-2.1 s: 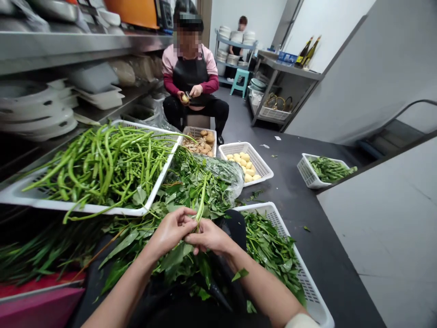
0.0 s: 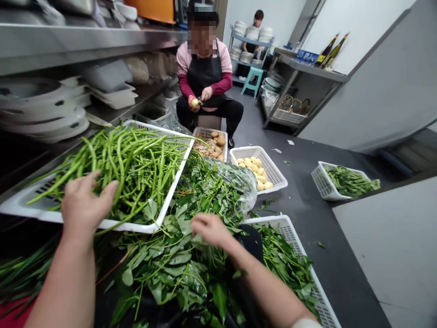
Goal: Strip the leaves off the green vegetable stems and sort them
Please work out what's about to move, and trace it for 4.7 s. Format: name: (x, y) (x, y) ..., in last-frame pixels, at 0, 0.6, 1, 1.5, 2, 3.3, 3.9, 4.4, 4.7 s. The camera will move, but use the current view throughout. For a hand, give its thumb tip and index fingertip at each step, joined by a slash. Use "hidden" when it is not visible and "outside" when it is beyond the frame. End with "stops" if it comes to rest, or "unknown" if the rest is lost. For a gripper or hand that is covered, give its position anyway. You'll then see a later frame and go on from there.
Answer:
water spinach stem: hidden (212, 203) (203, 214) (195, 213) (190, 215) (201, 230) (204, 221) (208, 229) (221, 225)
left hand: (120, 180)/(110, 173) (190, 207)/(191, 204) (204, 197)/(200, 201) (198, 194)/(189, 200) (191, 195)/(183, 196) (209, 221)/(200, 219) (218, 241)/(212, 246) (216, 245)/(208, 255) (231, 273)/(222, 278)
right hand: (188, 231)/(187, 230) (209, 218)/(207, 217) (233, 226)/(227, 225) (255, 257)/(250, 259) (230, 281)/(222, 291) (293, 254)/(293, 263) (219, 257)/(225, 267) (229, 262)/(234, 266) (227, 249)/(231, 256)

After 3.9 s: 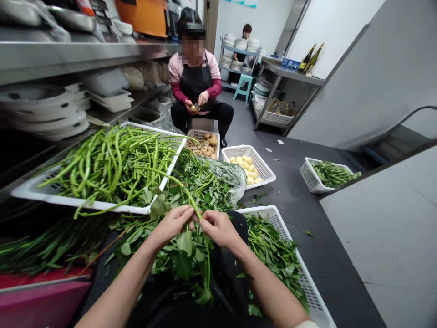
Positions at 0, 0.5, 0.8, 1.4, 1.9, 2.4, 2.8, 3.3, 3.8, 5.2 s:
water spinach stem: (187, 193) (190, 199) (202, 196) (189, 207) (194, 206) (120, 181) hidden hidden hidden hidden
water spinach stem: hidden hidden hidden hidden hidden hidden hidden (195, 202) (197, 190) (189, 185)
left hand: (197, 205)/(195, 213) (198, 212)/(191, 221) (208, 230)/(202, 236) (185, 217)/(181, 226) (187, 233)/(190, 242) (109, 218)/(116, 227) (114, 151)/(107, 147) (188, 226)/(193, 220) (196, 179)/(194, 184) (201, 187)/(192, 193)
right hand: (200, 221)/(204, 229) (205, 218)/(211, 226) (205, 212)/(210, 220) (196, 228)/(201, 233) (184, 201)/(183, 215) (187, 191)/(194, 199) (193, 219)/(194, 215) (195, 184)/(196, 185) unknown

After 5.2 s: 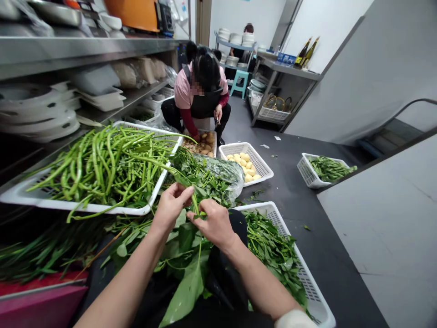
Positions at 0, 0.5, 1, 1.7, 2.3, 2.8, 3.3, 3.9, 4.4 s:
water spinach stem: (184, 185) (192, 208) (201, 195) (172, 198) (183, 223) hidden hidden hidden hidden
water spinach stem: hidden hidden hidden hidden hidden hidden hidden (194, 171) (172, 175)
left hand: (197, 186)/(187, 193) (193, 200)/(192, 203) (198, 208)/(190, 210) (174, 223)/(170, 226) (180, 249)/(164, 264) unknown
right hand: (194, 212)/(200, 216) (238, 236)/(239, 248) (264, 236)/(265, 231) (175, 223)/(175, 242) (184, 205)/(182, 216) (187, 200)/(189, 209) (198, 186)/(200, 190) (192, 171)/(190, 174) (204, 188)/(203, 196)

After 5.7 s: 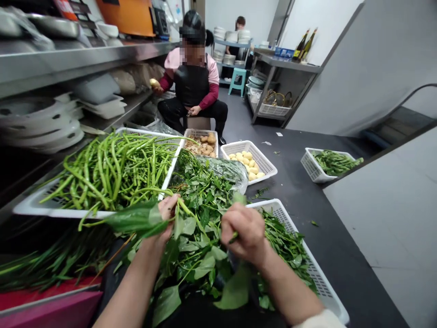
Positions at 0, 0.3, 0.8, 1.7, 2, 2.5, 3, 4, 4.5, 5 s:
water spinach stem: (173, 186) (187, 193) (200, 199) (180, 199) (189, 197) (191, 200) (139, 209) hidden hidden hidden
water spinach stem: hidden hidden hidden hidden hidden hidden hidden hidden (191, 184) (177, 189)
right hand: (221, 221)/(219, 230) (258, 224)/(258, 224) (207, 218)/(213, 224) (191, 233)/(191, 233) (193, 250)/(193, 257) (173, 226)/(180, 233) (182, 190)/(188, 200) unknown

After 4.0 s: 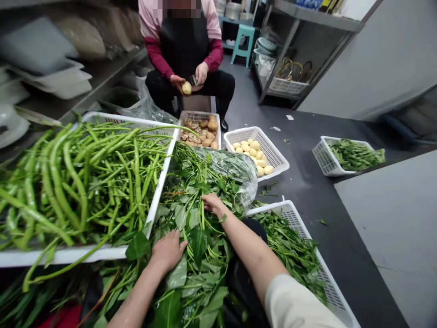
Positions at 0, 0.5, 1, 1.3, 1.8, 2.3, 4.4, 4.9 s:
water spinach stem: hidden (191, 233) (167, 259) (146, 273) (132, 275) (149, 269) hidden (145, 325)
left hand: (183, 242)/(178, 234) (200, 237)/(191, 242) (188, 253)/(174, 259) (194, 265)/(182, 261) (172, 251)/(170, 268) (189, 263)/(186, 283) unknown

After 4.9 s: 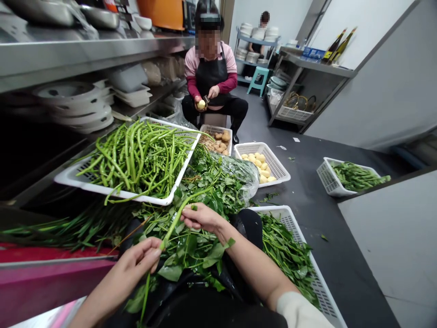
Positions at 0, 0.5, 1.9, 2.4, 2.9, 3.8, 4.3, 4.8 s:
water spinach stem: (179, 215) (173, 207) hidden hidden hidden hidden hidden hidden
water spinach stem: hidden hidden hidden (218, 190) (215, 191) (203, 196) (206, 200) (212, 191)
left hand: (163, 250)/(160, 255) (174, 228)/(170, 235) unknown
right hand: (185, 203)/(187, 212) (161, 254)/(166, 248) (196, 240)/(193, 229) unknown

